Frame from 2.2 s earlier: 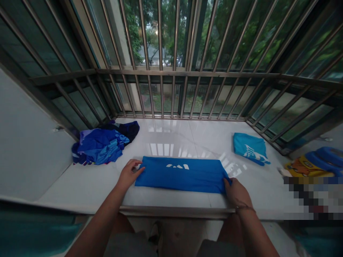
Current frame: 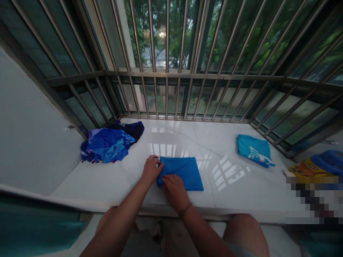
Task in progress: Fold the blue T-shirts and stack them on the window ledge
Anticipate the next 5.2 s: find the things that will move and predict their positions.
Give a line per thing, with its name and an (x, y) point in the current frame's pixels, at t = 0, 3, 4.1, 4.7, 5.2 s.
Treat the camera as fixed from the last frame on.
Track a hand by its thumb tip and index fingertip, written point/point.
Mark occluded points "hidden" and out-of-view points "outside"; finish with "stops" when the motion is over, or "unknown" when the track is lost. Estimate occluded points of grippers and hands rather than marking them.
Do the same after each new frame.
blue T-shirt with white logo: (181, 173) hidden (254, 146) stops
left hand: (161, 163)/(160, 166) (160, 174)/(158, 167) stops

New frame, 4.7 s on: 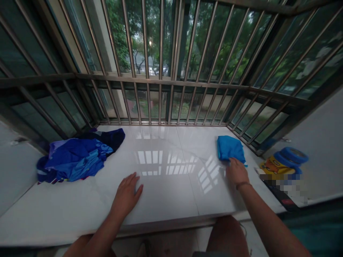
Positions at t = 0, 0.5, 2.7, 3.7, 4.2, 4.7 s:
right hand: (228, 166)/(227, 158) (241, 157)/(236, 152) (247, 127)/(252, 129) (234, 162)/(233, 155) (232, 141)/(234, 137) (226, 147)/(232, 146)

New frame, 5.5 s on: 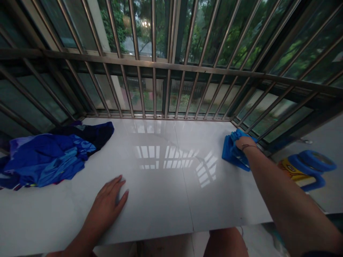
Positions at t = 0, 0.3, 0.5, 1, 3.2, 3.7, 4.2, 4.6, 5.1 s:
blue T-shirt with white logo: (237, 148) (237, 147) (237, 146) (240, 147) (247, 174) stops
blue Yantai Marathon T-shirt: (49, 159) (49, 159) (49, 159) (49, 159) hidden outside hidden outside (141, 118)

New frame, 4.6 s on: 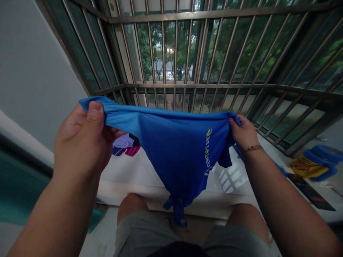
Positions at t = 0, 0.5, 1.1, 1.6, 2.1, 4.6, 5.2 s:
blue Yantai Marathon T-shirt: (177, 150) (192, 115) (186, 155) (182, 166) (199, 176) (183, 173) (188, 160)
left hand: (102, 99)/(107, 113) (121, 56)/(132, 69) (152, 147)/(154, 144) (165, 181)/(165, 168) (192, 212)/(192, 212) unknown
right hand: (229, 119)/(228, 120) (247, 76)/(248, 82) (190, 178)/(185, 176) (199, 193)/(189, 185) (235, 177)/(231, 178) (259, 138)/(259, 139) (203, 155)/(204, 148)

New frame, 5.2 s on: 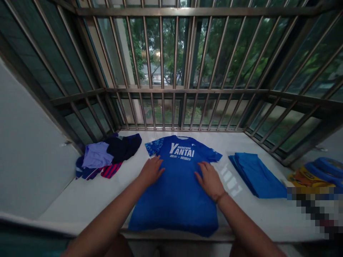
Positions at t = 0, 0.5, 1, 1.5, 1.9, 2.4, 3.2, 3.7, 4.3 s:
blue Yantai Marathon T-shirt: (178, 182) (181, 184) (175, 213) (173, 211) (174, 203) (176, 196) (178, 195) (176, 194) (176, 196)
left hand: (161, 168)/(162, 161) (136, 232)/(152, 211) (149, 255)/(160, 241) (161, 186)/(160, 175) (161, 168)/(159, 161) (167, 163)/(168, 158) (191, 169)/(188, 160) (186, 168)/(188, 160) (189, 166)/(188, 162)
right hand: (196, 173)/(197, 165) (209, 223)/(197, 210) outside/(194, 243) (190, 194)/(192, 180) (188, 176)/(191, 166) (188, 165)/(189, 158) (219, 167)/(221, 169) (191, 190)/(187, 184) (212, 191)/(210, 190)

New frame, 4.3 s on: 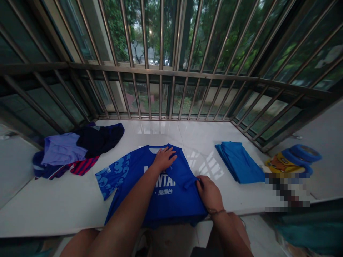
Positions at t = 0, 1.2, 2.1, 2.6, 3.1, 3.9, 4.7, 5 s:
blue Yantai Marathon T-shirt: (161, 187) (162, 186) (158, 185) (156, 192) (160, 191) (156, 188) stops
left hand: (176, 156)/(176, 152) (183, 152)/(181, 148) (125, 166)/(119, 165) (125, 169)/(127, 163) (124, 198)/(127, 189) (111, 193)/(120, 190) (114, 189)/(121, 180) (117, 183)/(125, 176)
right hand: (198, 180)/(196, 178) (199, 182)/(195, 178) (198, 181)/(196, 177) (193, 183)/(192, 178) (146, 171)/(147, 165) (134, 150)/(136, 149) (149, 176)/(150, 165) (146, 177)/(146, 167)

